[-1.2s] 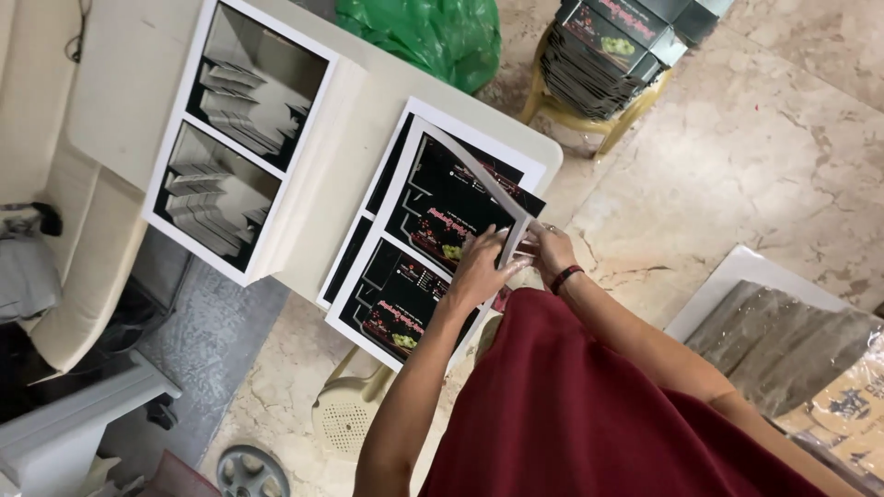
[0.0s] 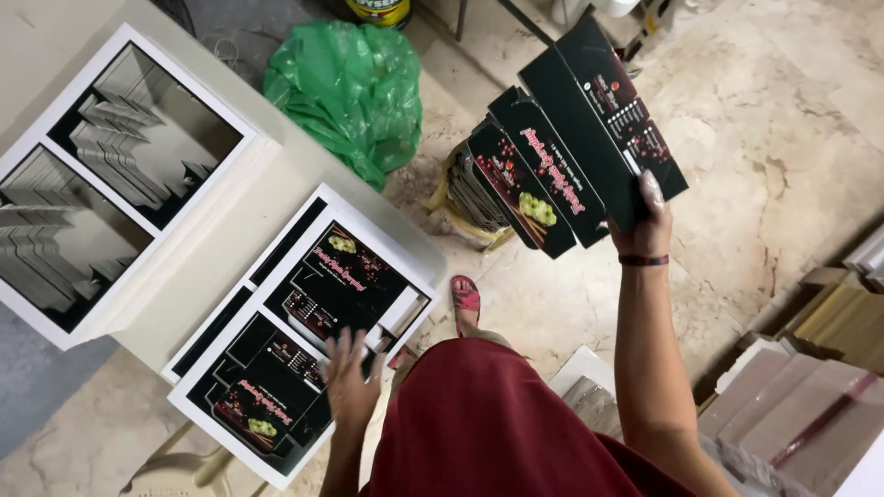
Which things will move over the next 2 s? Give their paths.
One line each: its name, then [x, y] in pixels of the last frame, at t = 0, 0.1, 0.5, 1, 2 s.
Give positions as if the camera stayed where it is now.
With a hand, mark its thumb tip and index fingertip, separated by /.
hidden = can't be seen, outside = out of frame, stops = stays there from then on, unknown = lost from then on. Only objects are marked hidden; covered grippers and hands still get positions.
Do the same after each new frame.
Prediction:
black printed die-cut box blank: [577, 145] [560, 132] [526, 160] stops
left hand: [382, 357]/[360, 330] [363, 371]/[336, 351] [322, 444]/[278, 453] [278, 473]/[255, 495] [311, 393]/[266, 374]
right hand: [642, 177]/[634, 174] [617, 157]/[610, 156] [554, 265]/[557, 278] [397, 349]/[392, 366] [368, 353]/[371, 341]

